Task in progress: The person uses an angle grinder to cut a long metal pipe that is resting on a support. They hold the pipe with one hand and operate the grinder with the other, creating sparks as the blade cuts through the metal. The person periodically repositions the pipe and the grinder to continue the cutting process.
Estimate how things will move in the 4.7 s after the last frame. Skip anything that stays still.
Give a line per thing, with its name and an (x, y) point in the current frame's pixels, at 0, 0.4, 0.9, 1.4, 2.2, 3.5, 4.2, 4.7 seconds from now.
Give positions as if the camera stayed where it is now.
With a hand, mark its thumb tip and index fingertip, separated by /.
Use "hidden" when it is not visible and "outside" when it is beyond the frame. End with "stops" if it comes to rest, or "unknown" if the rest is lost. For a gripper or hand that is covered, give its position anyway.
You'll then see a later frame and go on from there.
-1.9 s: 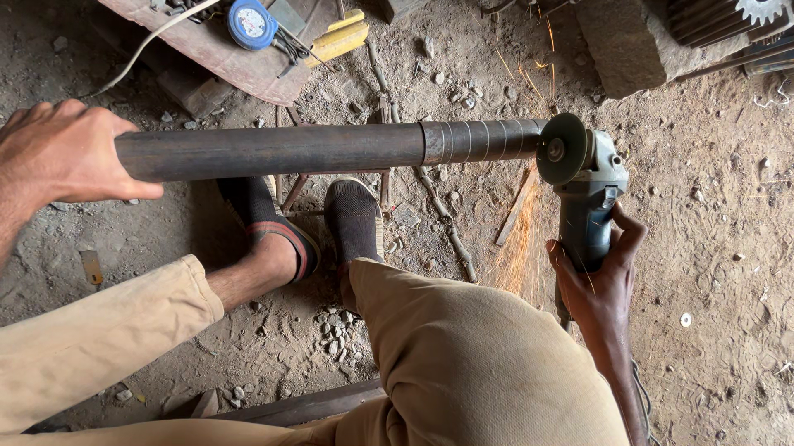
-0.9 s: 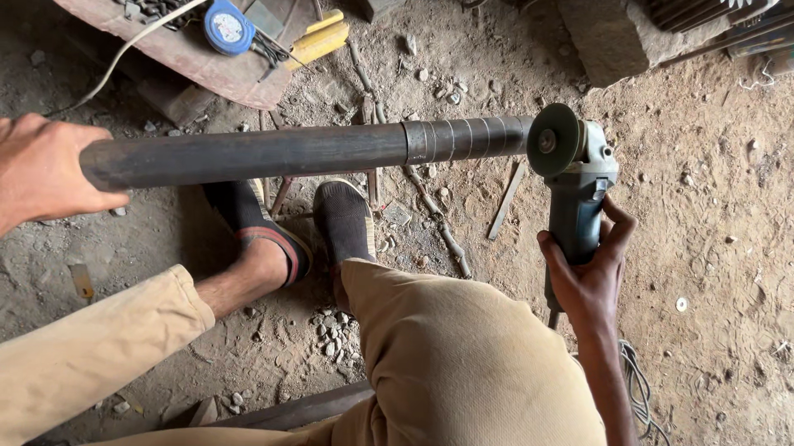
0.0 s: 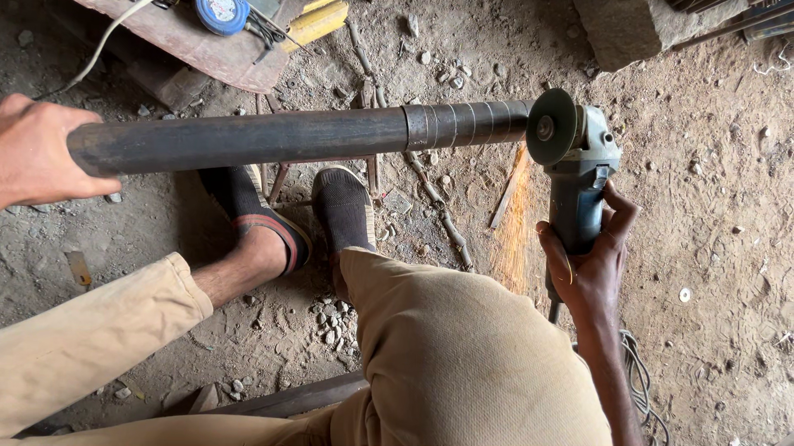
blue-gray angle grinder: (577, 175) (577, 173) (576, 179) (575, 181) (575, 181) (575, 200) (583, 175) (584, 172)
left hand: (155, 189)/(135, 140) (153, 191)/(135, 143) (151, 199)/(141, 145) (151, 200)/(143, 150) (152, 211)/(145, 154) (157, 152)/(123, 123) (174, 171)/(143, 145) (160, 166)/(127, 132)
right hand: (542, 225)/(609, 185) (540, 221)/(608, 182) (541, 233)/(607, 189) (539, 232)/(605, 188) (538, 234)/(607, 189) (539, 248)/(601, 218) (550, 225)/(616, 186) (552, 225)/(617, 185)

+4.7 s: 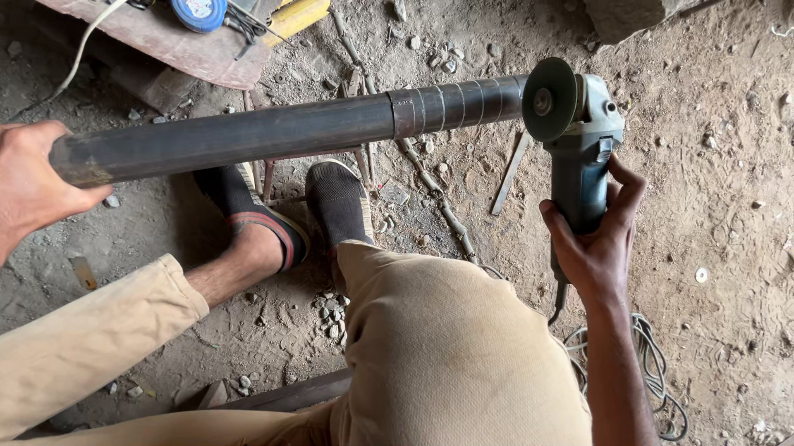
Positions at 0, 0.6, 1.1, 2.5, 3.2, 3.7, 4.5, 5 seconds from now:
long dark metal pipe: (288, 131) (285, 132) (258, 132) (277, 130) stops
blue-gray angle grinder: (581, 150) (579, 146) (578, 147) (577, 139) (573, 151) (571, 157) stops
left hand: (143, 167)/(106, 134) (147, 165)/(111, 131) (124, 176)/(77, 131) (140, 168)/(105, 135) (145, 166)/(105, 135) (139, 168)/(105, 131) stops
right hand: (549, 208)/(616, 161) (548, 207)/(613, 159) (546, 206)/(611, 154) (547, 199)/(614, 148) (536, 203)/(609, 148) (534, 213)/(604, 159) (531, 217)/(604, 161) (538, 216)/(604, 163)

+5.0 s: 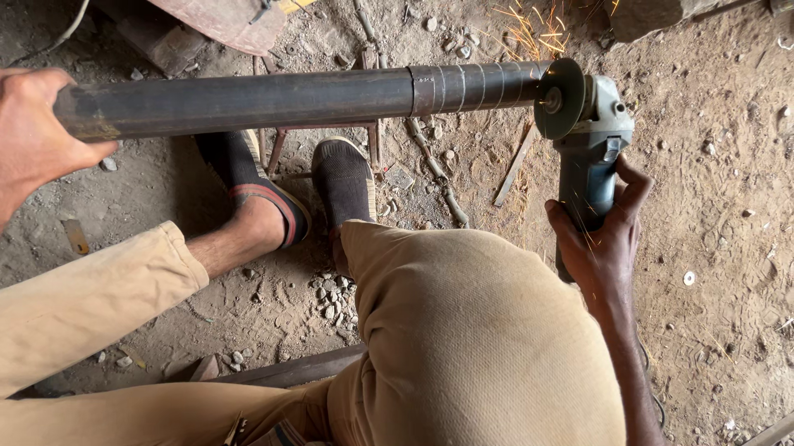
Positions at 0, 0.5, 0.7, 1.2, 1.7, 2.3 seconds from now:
left hand: (154, 117)/(120, 82) (150, 108)/(106, 80) (148, 101)/(105, 86) (153, 97)/(102, 80) stops

